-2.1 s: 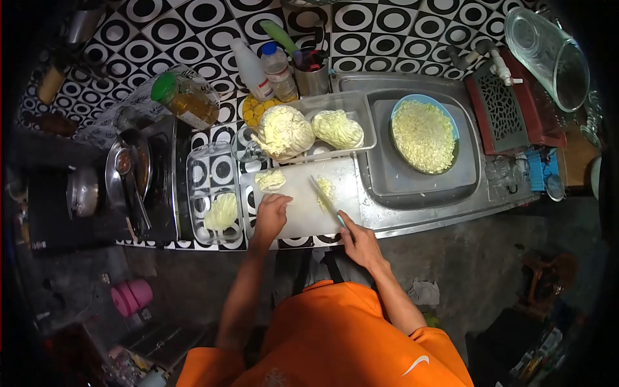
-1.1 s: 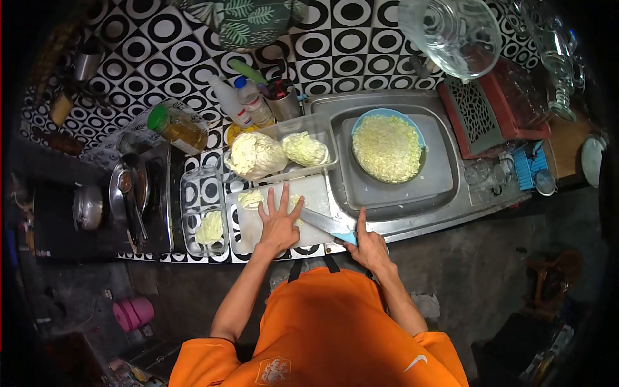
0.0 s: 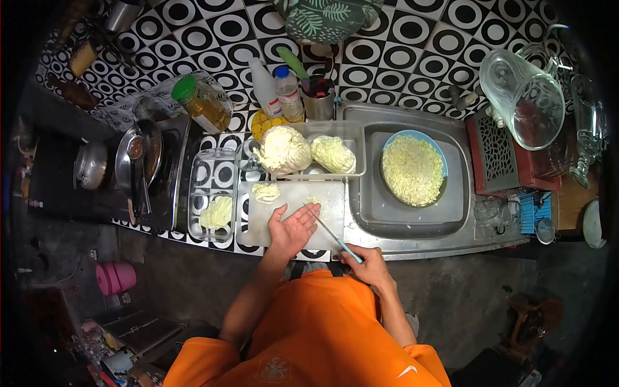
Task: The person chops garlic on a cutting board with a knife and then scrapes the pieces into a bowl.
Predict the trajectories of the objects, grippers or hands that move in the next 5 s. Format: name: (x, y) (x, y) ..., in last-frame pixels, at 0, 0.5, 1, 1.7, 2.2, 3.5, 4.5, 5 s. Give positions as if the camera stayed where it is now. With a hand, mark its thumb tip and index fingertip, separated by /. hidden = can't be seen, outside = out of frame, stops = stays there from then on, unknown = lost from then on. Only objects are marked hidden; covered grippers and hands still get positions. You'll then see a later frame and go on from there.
kitchen knife with light blue handle: (334, 236) (339, 236) (337, 243) (309, 232) (318, 231) (301, 221) (297, 217) (295, 215)
left hand: (284, 204)/(313, 205) (340, 257)/(345, 236) (331, 242)/(334, 215) (268, 190)/(309, 202) (267, 201)/(305, 213) (290, 221)/(292, 220) stops
right hand: (345, 254)/(343, 245) (346, 247)/(340, 255) (342, 255)/(338, 263) (316, 254)/(314, 257) (319, 248)/(323, 246) (307, 260)/(308, 229) (299, 255)/(304, 223) (296, 255)/(301, 223)

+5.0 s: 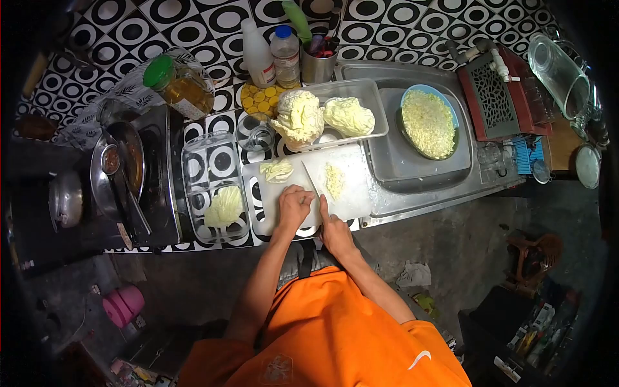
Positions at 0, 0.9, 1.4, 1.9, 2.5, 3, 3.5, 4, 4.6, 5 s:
kitchen knife with light blue handle: (315, 189) (316, 194) (317, 190) (318, 190) (318, 194) (316, 194) (312, 192) (314, 179) (324, 191) (336, 193)
right hand: (326, 232)/(325, 196) (327, 239)/(326, 200) (327, 235)/(326, 194) (328, 233)/(326, 195) (326, 231)/(325, 200) (320, 233)/(323, 201) (323, 226)/(320, 195) (326, 221)/(325, 184) (344, 225)/(336, 193) (356, 224)/(347, 200)

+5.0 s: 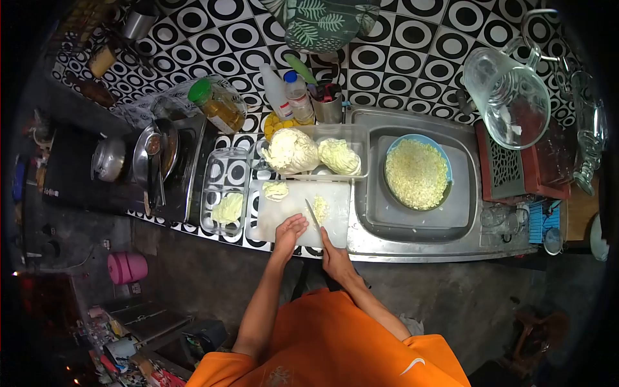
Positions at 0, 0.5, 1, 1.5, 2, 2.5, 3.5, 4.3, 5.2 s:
kitchen knife with light blue handle: (315, 221) (313, 225) (338, 222) (352, 220) (349, 213) (343, 217) (323, 214) (312, 214) (308, 216)
thin pale vegetable strips: hidden hidden hidden hidden (279, 198) (282, 197) (288, 213) (297, 216) (297, 218)
left hand: (302, 225)/(300, 216) (302, 244)/(310, 223) (304, 227)/(305, 216) (277, 206)/(275, 197) (282, 202)/(279, 196) (285, 202)/(283, 198) (288, 216)/(288, 212) (297, 220)/(300, 217) (298, 220)/(296, 218)
right hand: (327, 252)/(323, 229) (318, 248)/(321, 224) (337, 249)/(345, 227) (358, 246)/(358, 231) (360, 236)/(359, 222) (352, 239)/(351, 226) (335, 233)/(334, 221) (312, 234)/(320, 242) (305, 235)/(313, 247)

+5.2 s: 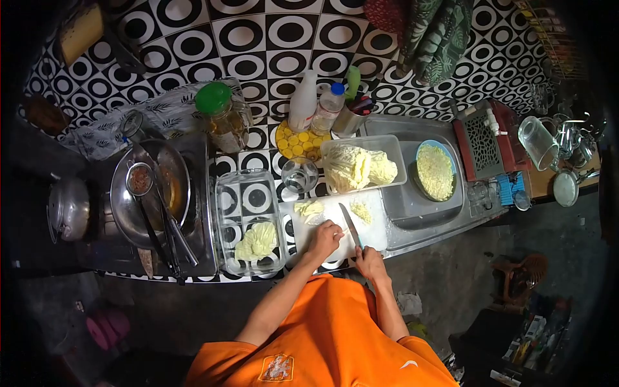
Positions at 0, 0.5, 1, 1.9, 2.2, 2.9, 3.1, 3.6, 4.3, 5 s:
kitchen knife with light blue handle: (352, 228) (352, 229) (353, 231) (360, 231) (355, 236) (351, 230) (366, 238) (365, 237) (358, 231) (355, 233)
thin pale vegetable strips: (340, 233) (339, 233) (340, 234) (340, 233) (345, 239) (340, 250) (334, 228) (350, 236) stops
left hand: (341, 235)/(340, 233) (339, 236)/(341, 232) (343, 236)/(343, 231) (343, 238)/(340, 238) (348, 241)/(347, 236) (343, 248)/(341, 247) (337, 229)/(333, 227) (354, 237)/(351, 235) (351, 238)/(354, 234) (349, 236)/(351, 233)
right hand: (358, 247)/(362, 256) (358, 248)/(362, 257) (363, 249)/(361, 260) (371, 247)/(370, 258) (369, 253)/(369, 261) (362, 246)/(364, 255) (377, 256)/(375, 265) (375, 255)/(372, 265) (366, 249)/(368, 259) (361, 251)/(363, 260)

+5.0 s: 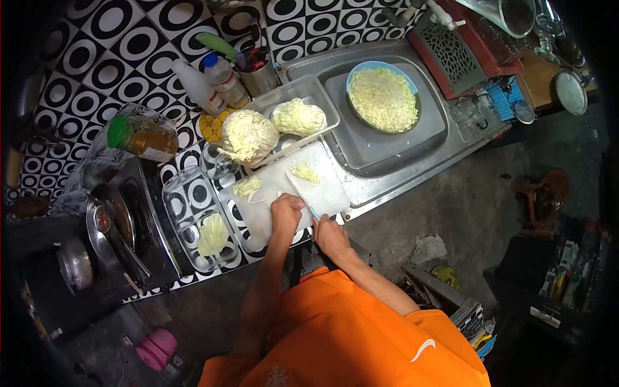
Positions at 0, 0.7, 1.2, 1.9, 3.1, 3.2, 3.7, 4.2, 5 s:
kitchen knife with light blue handle: (304, 199) (302, 199) (298, 193) (296, 197) (307, 191) (317, 189) (315, 196) (300, 195) (293, 193)
thin pale vegetable strips: (301, 206) (299, 209) (299, 208) (299, 209) (296, 204) (299, 201) (279, 198) (293, 200) (294, 205)
left hand: (299, 204)/(301, 200) (297, 206)/(299, 202) (297, 207)/(297, 204) (294, 206)/(295, 202) (298, 203)/(297, 202) (300, 201)/(299, 198) (282, 201)/(278, 197) (292, 204)/(293, 199) (289, 203)/(293, 199)
right hand: (315, 219)/(324, 227) (311, 221)/(320, 230) (308, 216)/(316, 225) (308, 216)/(316, 224) (319, 210)/(325, 221) (329, 211)/(334, 220) (331, 213)/(338, 219) (315, 214)/(324, 223) (306, 213)/(316, 221)

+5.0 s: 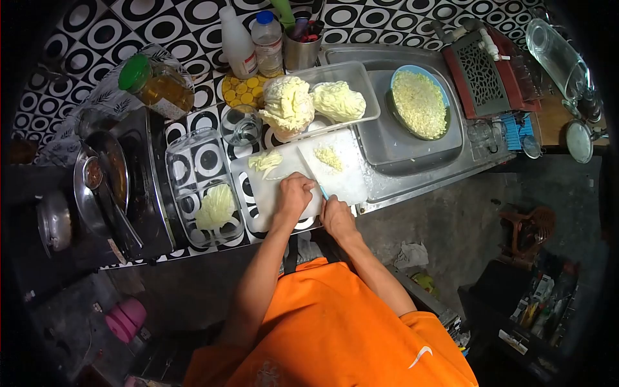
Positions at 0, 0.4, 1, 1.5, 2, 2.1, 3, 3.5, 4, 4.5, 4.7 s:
kitchen knife with light blue handle: (313, 176) (312, 175) (313, 178) (314, 175) (312, 177) (313, 179) (311, 176) (311, 180) (320, 193) (325, 181) (321, 178)
left hand: (307, 187)/(312, 183) (307, 185)/(312, 183) (306, 187)/(311, 183) (306, 187)/(310, 183) (305, 187)/(310, 183) (305, 186)/(310, 183) (304, 187)/(308, 182) (305, 186)/(307, 183) (296, 183)/(298, 175) (298, 190)/(302, 187) (317, 192)/(320, 190)
right hand: (324, 200)/(331, 209) (321, 198)/(328, 206) (321, 202)/(327, 211) (320, 196)/(326, 206) (317, 198)/(323, 209) (318, 202)/(324, 213) (318, 196)/(323, 207) (316, 203)/(322, 212) (333, 213)/(340, 218) (337, 204)/(344, 211) (334, 202)/(341, 213)

